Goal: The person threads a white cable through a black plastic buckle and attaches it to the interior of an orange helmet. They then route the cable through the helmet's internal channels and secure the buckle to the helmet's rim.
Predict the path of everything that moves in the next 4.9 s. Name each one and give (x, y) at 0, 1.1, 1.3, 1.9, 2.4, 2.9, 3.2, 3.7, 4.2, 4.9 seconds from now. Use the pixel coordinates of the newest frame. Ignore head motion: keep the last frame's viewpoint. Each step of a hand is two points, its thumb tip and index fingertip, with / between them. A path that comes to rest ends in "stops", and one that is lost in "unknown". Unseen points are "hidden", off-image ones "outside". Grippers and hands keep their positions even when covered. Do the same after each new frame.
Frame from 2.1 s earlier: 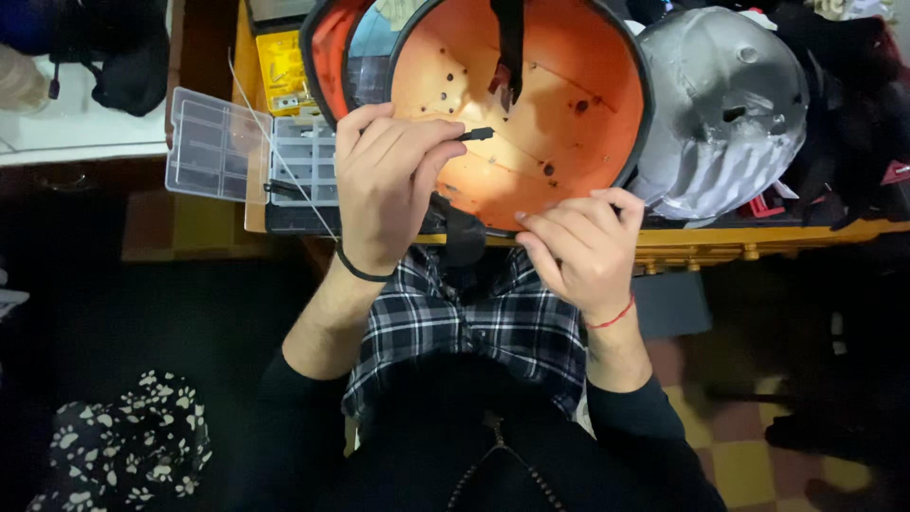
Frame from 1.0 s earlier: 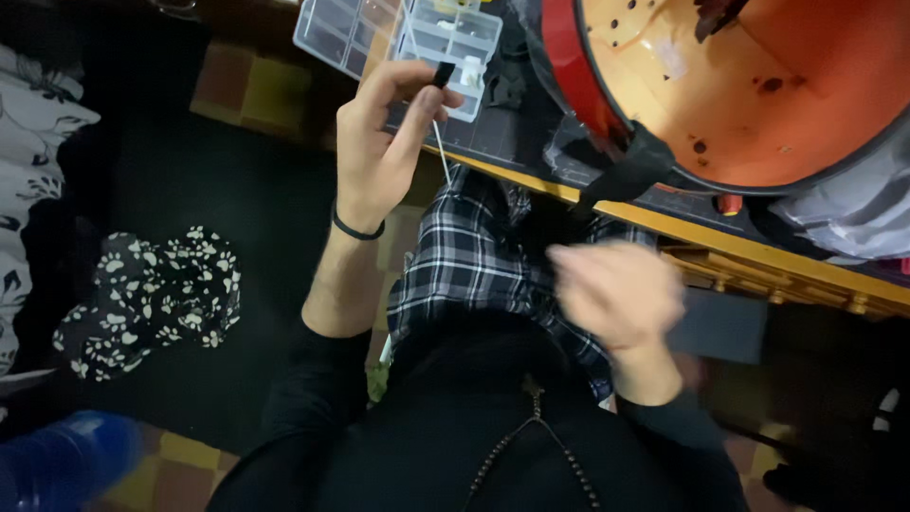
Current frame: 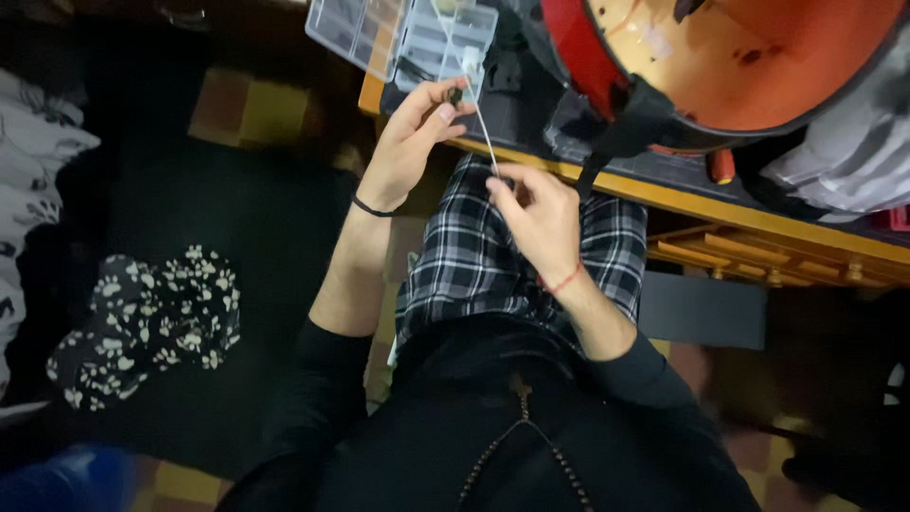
small black plastic buckle piece: (454, 97) outside (685, 31) outside outside outside outside outside outside outside
white cable with black end fitting: (473, 102) (892, 31) outside outside outside outside outside outside outside (907, 110)
left hand: (452, 110)/(466, 93) outside (665, 33)/(701, 18) outside outside outside outside (876, 33)/(903, 17) outside outside
right hand: (492, 182)/(493, 171) (882, 268)/(868, 260) (894, 260)/outside outside (849, 198)/(866, 171) (812, 188)/(790, 169) (850, 181)/(839, 149) (869, 138)/(873, 101) outside outside

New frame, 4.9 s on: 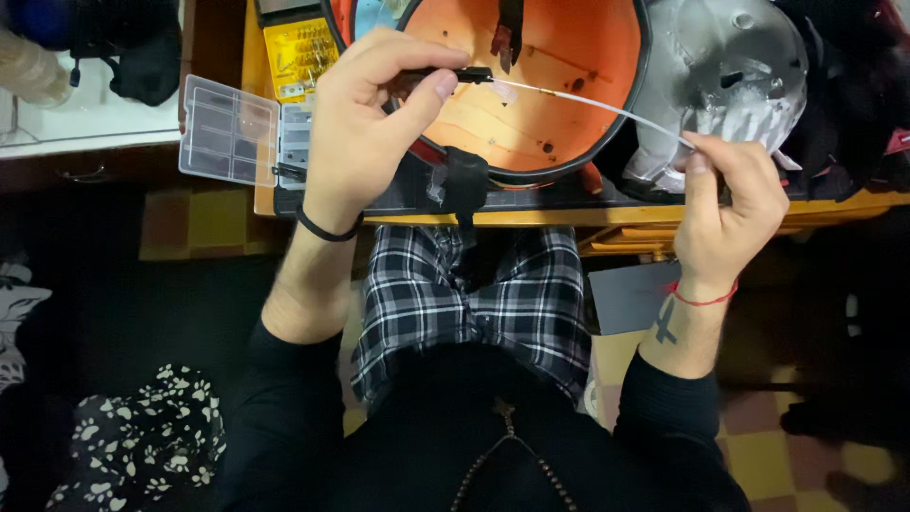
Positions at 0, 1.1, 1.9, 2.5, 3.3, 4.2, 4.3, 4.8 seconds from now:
small black plastic buckle piece: (458, 74) (463, 90) (418, 31) (336, 86) (474, 181) (461, 177) (461, 171) (436, 181)
white cable with black end fitting: (640, 119) (737, 79) (499, 114) (587, 165) (668, 173) (592, 194) (586, 191) (554, 191)
left hand: (450, 77)/(462, 57) (455, 98)/(466, 79) (410, 47)/(402, 12) (330, 99)/(328, 77) (454, 194)/(483, 164) (470, 181)/(473, 168) (471, 179)/(467, 156) (463, 175)/(458, 179)
right hand: (702, 150)/(686, 135) (712, 126)/(707, 104) (582, 220)/(585, 175) (685, 177)/(652, 167) (700, 192)/(662, 188) (657, 196)/(638, 195) (651, 196)/(633, 192) (592, 197)/(573, 202)

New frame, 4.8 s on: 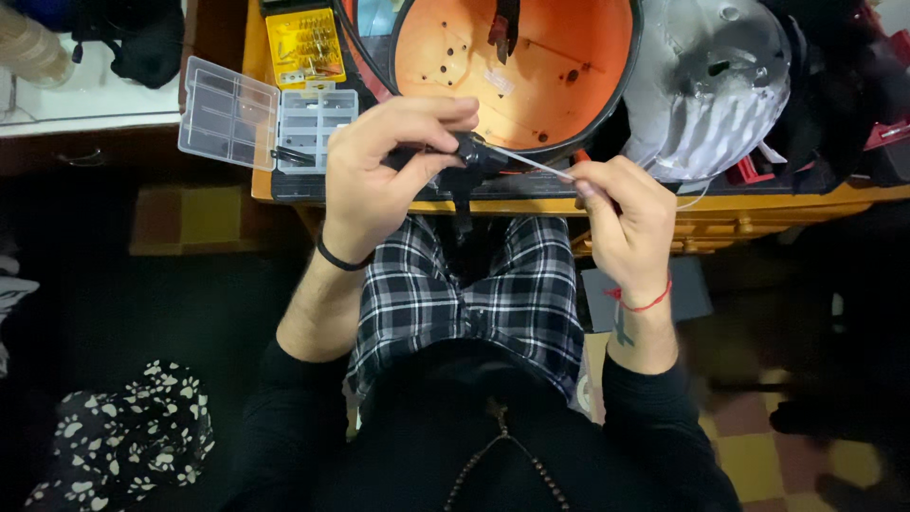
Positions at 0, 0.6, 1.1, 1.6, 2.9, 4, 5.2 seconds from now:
small black plastic buckle piece: (434, 149) (427, 174) (438, 138) (437, 139) (421, 147) (385, 124) (374, 150)
white cable with black end fitting: (547, 169) (536, 183) (556, 168) (545, 168) (541, 183) (527, 176) (521, 188)
left hand: (460, 145)/(455, 146) (470, 169)/(457, 172) (449, 142)/(441, 115) (448, 145)/(443, 118) (440, 151)/(443, 127) (401, 135)/(408, 138) (458, 161)/(391, 143)
right hand: (585, 176)/(566, 181) (572, 182)/(557, 185) (595, 175)/(585, 165) (584, 180)/(566, 176) (581, 187)/(569, 180) (565, 186)/(556, 186) (558, 199)/(547, 199)

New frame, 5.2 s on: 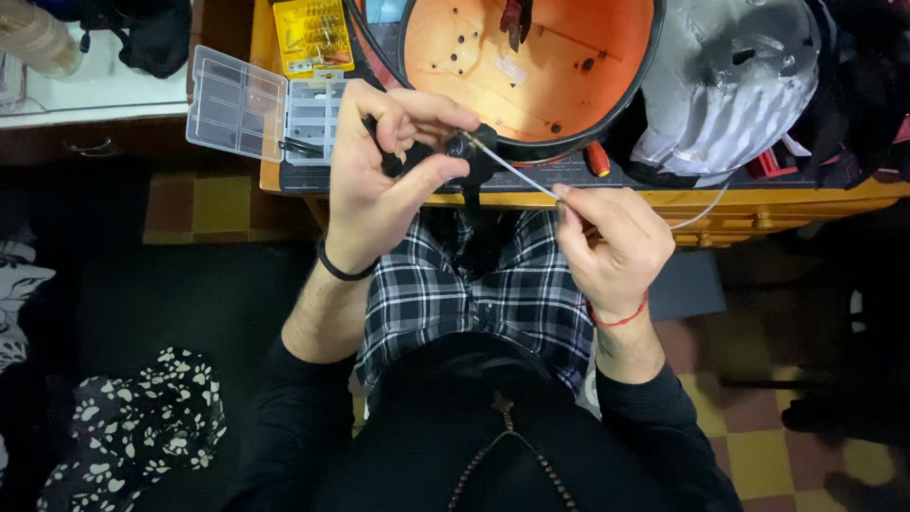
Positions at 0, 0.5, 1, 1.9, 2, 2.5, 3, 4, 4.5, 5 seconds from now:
small black plastic buckle piece: (381, 145) (381, 131) (380, 134) (412, 109) (430, 119) (477, 146) (477, 154) (469, 153) (467, 145) (455, 156)
white cable with black end fitting: (532, 183) (530, 183) (533, 173) (532, 155) (533, 154) (535, 150) (531, 159) (511, 178) (512, 181) (533, 169)
left hand: (467, 156)/(398, 138) (460, 138)/(403, 135) (458, 144)/(399, 127) (421, 122)/(441, 134) (436, 124)/(464, 132) (462, 141)/(445, 123) (453, 143)/(439, 137) (461, 157)/(437, 134) (449, 145)/(432, 131) (461, 166)/(443, 141)
right hand: (570, 195)/(559, 195) (566, 190)/(559, 197) (569, 189)/(565, 190) (557, 170)/(551, 161) (562, 168)/(551, 160) (561, 159)/(548, 154) (564, 166)/(555, 161) (557, 180)/(527, 174) (547, 180)/(526, 180) (564, 173)/(561, 172)

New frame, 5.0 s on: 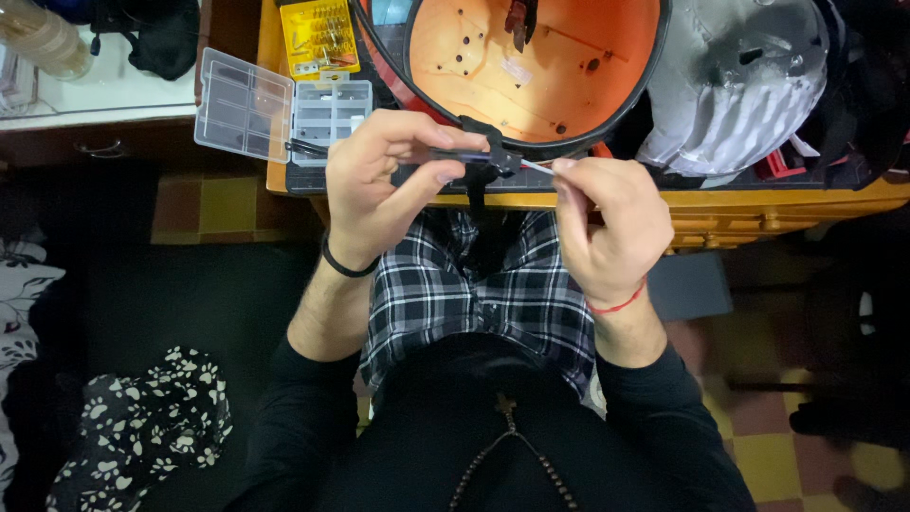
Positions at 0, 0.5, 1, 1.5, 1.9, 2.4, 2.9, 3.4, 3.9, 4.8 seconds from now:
small black plastic buckle piece: (458, 155) (457, 167) (473, 168) (491, 173) (511, 141) (543, 114) (549, 105) (521, 126) (507, 142) (517, 174)
white cable with black end fitting: (536, 168) (531, 167) (509, 183) (508, 185) (550, 159) (560, 132) (553, 131) (536, 142) (528, 156) (554, 173)
left hand: (464, 164)/(446, 140) (473, 174)/(458, 158) (490, 179)/(473, 167) (499, 181)/(488, 166) (508, 171)/(493, 189) (536, 158)/(536, 176) (537, 153)/(537, 139) (525, 167)/(512, 111) (516, 159)/(526, 128) (521, 183)/(499, 144)
right hand: (567, 172)/(564, 170) (554, 175)/(549, 163) (522, 191)/(516, 173) (514, 185)/(509, 171) (554, 165)/(564, 140) (572, 141)/(590, 113) (550, 136)/(576, 117) (548, 142)/(552, 139) (548, 155)/(542, 161) (563, 173)/(569, 168)

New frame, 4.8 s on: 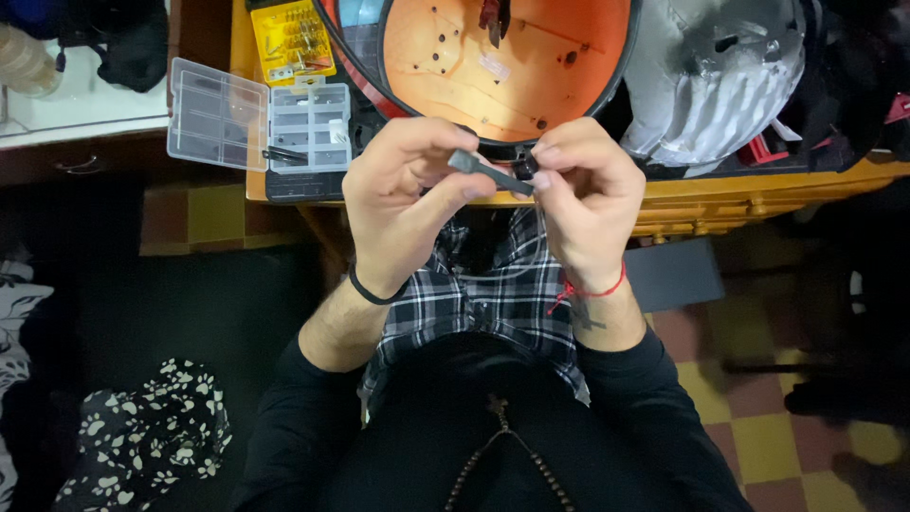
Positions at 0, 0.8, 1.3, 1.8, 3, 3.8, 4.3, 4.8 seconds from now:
small black plastic buckle piece: (489, 172) (514, 228) (487, 199) (463, 144) (459, 153) (459, 163) (477, 181) (474, 179)
white cable with black end fitting: (529, 168) (566, 229) (530, 204) (515, 163) (508, 159) (504, 180) (514, 202) (510, 194)
left hand: (494, 181)/(468, 142) (524, 261)/(502, 203) (509, 225)/(467, 169) (484, 144)/(432, 109) (485, 157)/(452, 137) (448, 166)/(449, 104) (484, 184)/(470, 148) (480, 170)/(464, 152)
right hand: (538, 168)/(543, 163) (547, 214)/(572, 214) (541, 183)/(534, 193) (517, 172)/(523, 150) (503, 158)/(514, 143) (510, 192)/(518, 174) (491, 223)/(514, 178) (503, 190)/(508, 172)

